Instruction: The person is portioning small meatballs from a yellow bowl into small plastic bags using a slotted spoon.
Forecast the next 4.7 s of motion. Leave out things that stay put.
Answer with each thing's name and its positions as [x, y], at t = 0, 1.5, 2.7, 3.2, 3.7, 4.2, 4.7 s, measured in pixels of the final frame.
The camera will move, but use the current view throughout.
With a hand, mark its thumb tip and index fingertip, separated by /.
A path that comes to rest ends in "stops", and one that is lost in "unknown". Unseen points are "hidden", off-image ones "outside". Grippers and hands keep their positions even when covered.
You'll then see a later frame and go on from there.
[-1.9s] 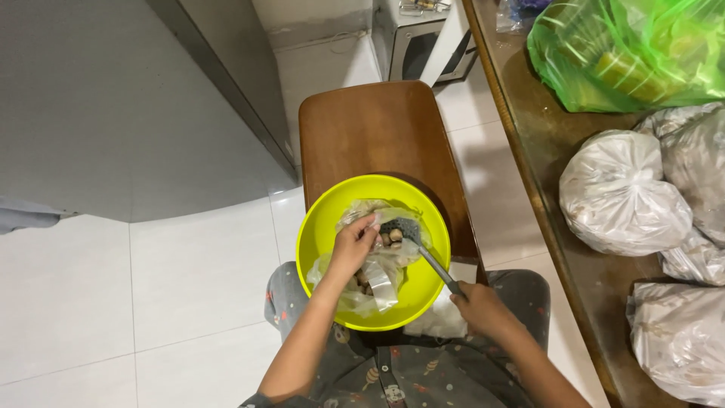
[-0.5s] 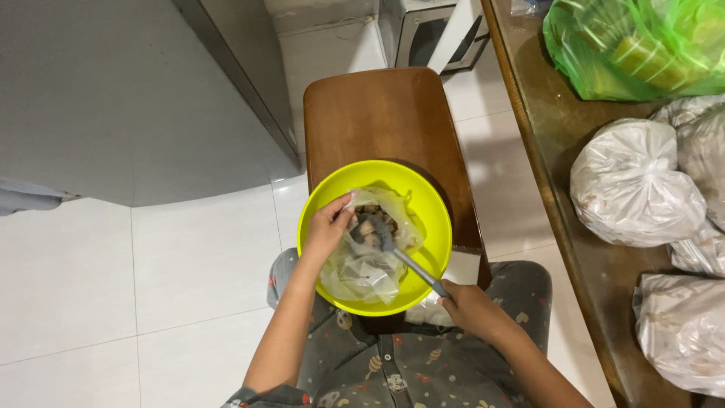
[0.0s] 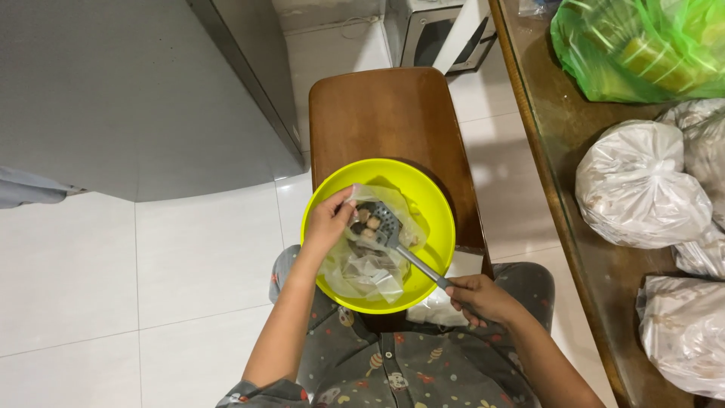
gray slotted spoon: [406, 253] [401, 284] [472, 213] [429, 154] [453, 122] [445, 110] [458, 157]
crumpled clear plastic bag: [383, 219] [385, 224] [403, 218] [404, 266] [395, 196] [382, 201] [382, 201]
pile of small brown meatballs: [366, 222] [390, 230] [394, 209] [399, 247] [397, 193] [382, 196] [389, 207]
left hand: [352, 203]/[353, 188] [342, 270]/[336, 242] [401, 182]/[393, 197] [434, 214]/[429, 225] [368, 223]/[360, 229] [351, 202]/[348, 195] [381, 178]/[382, 176]
right hand: [448, 293]/[442, 283] [449, 349]/[449, 322] [475, 280]/[480, 281] [432, 201]/[430, 202] [428, 186]/[441, 183] [419, 185]/[430, 182] [436, 222]/[448, 218]

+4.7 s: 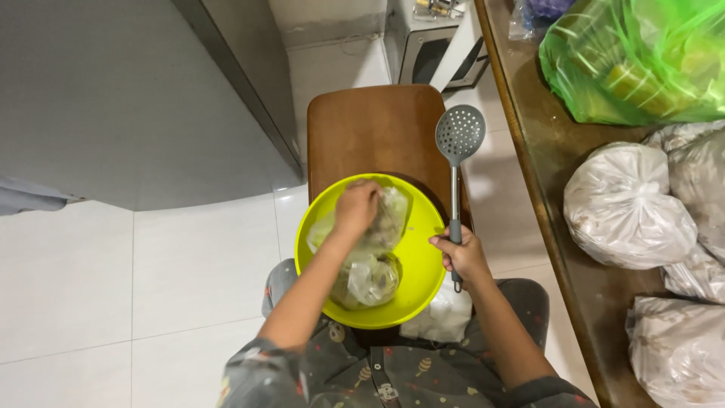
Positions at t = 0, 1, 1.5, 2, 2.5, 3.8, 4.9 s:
gray slotted spoon: [455, 177] [407, 147] [449, 82] [437, 72] [421, 102] [428, 149] [462, 206]
crumpled clear plastic bag: [379, 218] [360, 221] [367, 198] [367, 192] [399, 217] [363, 175] [391, 170]
pile of small brown meatballs: [386, 223] [365, 239] stops
left hand: [379, 195]/[380, 193] [332, 195]/[335, 190] [313, 176]/[316, 171] [300, 173]/[313, 160] [370, 197]/[376, 165] [337, 161]/[338, 150] [367, 287]/[341, 284]
right hand: [433, 240]/[444, 237] [403, 223]/[408, 214] [418, 180]/[428, 173] [411, 178]/[421, 170] [413, 199]/[427, 191] [434, 227]/[434, 212] [458, 280]/[466, 277]

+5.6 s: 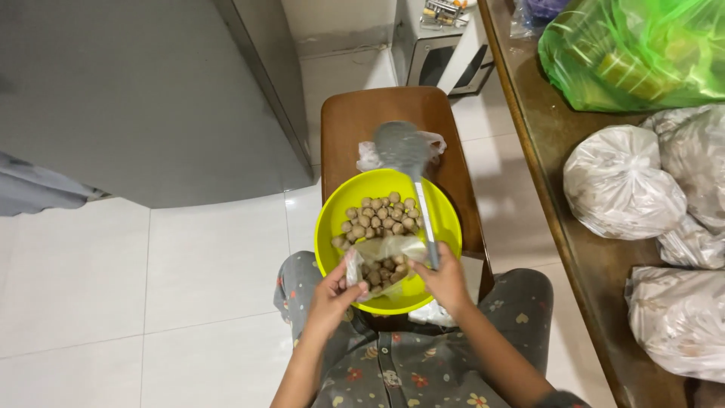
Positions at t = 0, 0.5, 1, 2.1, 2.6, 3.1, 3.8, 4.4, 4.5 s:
gray slotted spoon: [418, 187] [448, 215] [432, 244] [425, 235] [434, 266] [426, 253] [409, 239] [403, 244] [403, 245]
small clear plastic bag of meatballs: [383, 267] [381, 274] [378, 279] [373, 276] [371, 273] [367, 271] [365, 276] stops
left hand: [366, 286]/[354, 250] [365, 306]/[357, 273] [357, 305]/[351, 272] [354, 301]/[346, 271] [352, 282]/[337, 251] [349, 286]/[335, 255] [358, 324]/[364, 287] stops
right hand: [410, 262]/[422, 255] [469, 263]/[472, 255] [451, 274]/[459, 284] [453, 268]/[449, 276] [487, 312]/[493, 327] [465, 310]/[460, 301] [426, 265]/[430, 262] [424, 270]/[427, 266] [420, 268]/[427, 277]

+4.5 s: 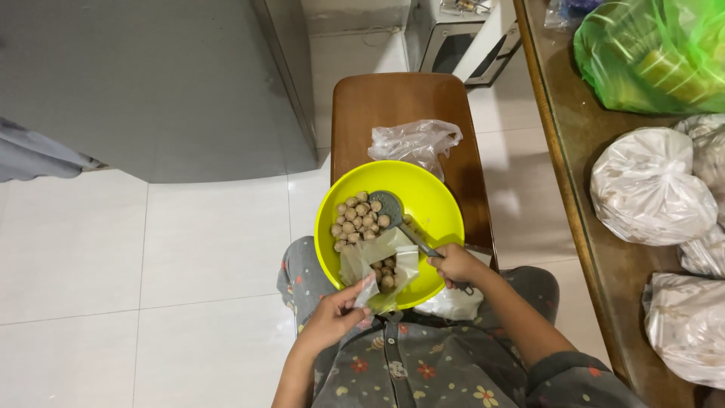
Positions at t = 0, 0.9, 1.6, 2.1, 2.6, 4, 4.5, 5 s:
gray slotted spoon: [412, 235] [433, 231] [438, 232] [437, 251] [421, 228] stops
small clear plastic bag of meatballs: [378, 269] [379, 267] [381, 266] [378, 266] [374, 265] [389, 268] [394, 261] [390, 271]
left hand: [367, 310]/[373, 273] [367, 305]/[365, 267] [360, 285]/[342, 248] [353, 275]/[337, 244] [362, 293]/[355, 273] [362, 286]/[357, 279] [383, 234]/[388, 222] [390, 255]/[388, 245]
right hand: [429, 259]/[435, 269] [459, 264]/[461, 274] [477, 277]/[472, 287] [476, 302]/[472, 285] [435, 270]/[441, 248] [426, 279]/[425, 273] [408, 237]/[417, 216] [392, 245]/[387, 260]

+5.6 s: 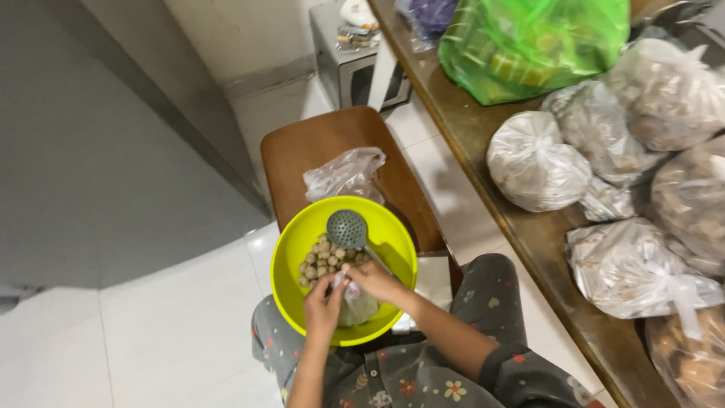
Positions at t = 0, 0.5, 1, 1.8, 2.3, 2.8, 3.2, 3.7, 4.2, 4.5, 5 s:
crumpled clear plastic bag: [344, 176] [344, 176] [344, 176] [327, 164] [333, 172] [312, 232] stops
left hand: [345, 282]/[343, 282] [344, 282]/[340, 285] [317, 288]/[318, 294] [343, 310]/[360, 286] [344, 306]/[353, 288] [357, 302]/[353, 272] [345, 322]/[332, 289] [346, 308]/[340, 292] [336, 311]/[339, 305] [329, 306]/[332, 305] [353, 304]/[349, 308]
right hand: [343, 265]/[354, 293] [353, 289]/[353, 290] [388, 289]/[392, 293] [326, 168]/[318, 149] [352, 185]/[344, 170] [345, 249]/[319, 235] [369, 311]/[343, 282] [369, 301]/[354, 283] [365, 308]/[363, 310] [370, 298]/[368, 308] [356, 298]/[349, 294]

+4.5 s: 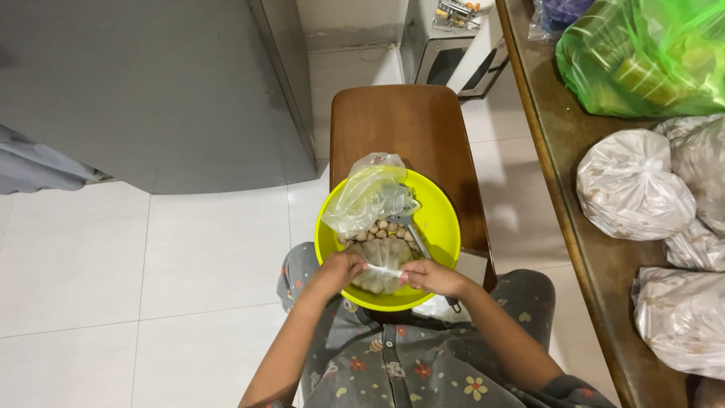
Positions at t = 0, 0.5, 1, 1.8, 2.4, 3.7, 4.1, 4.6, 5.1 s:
left hand: [363, 269]/[366, 269] [390, 274]/[384, 276] [384, 267]/[384, 260] [385, 267]/[380, 263] [378, 269]/[377, 264] [385, 267]/[383, 265] [378, 265]/[379, 265] [374, 260]/[375, 261] [371, 266]/[373, 266]
right hand: [405, 274]/[400, 283] [389, 271]/[383, 265] [390, 266]/[389, 257] [385, 254]/[385, 255] [381, 270]/[375, 254] [384, 276]/[391, 275] [389, 286]/[395, 289] [377, 282]/[386, 277] [389, 296]/[394, 302]

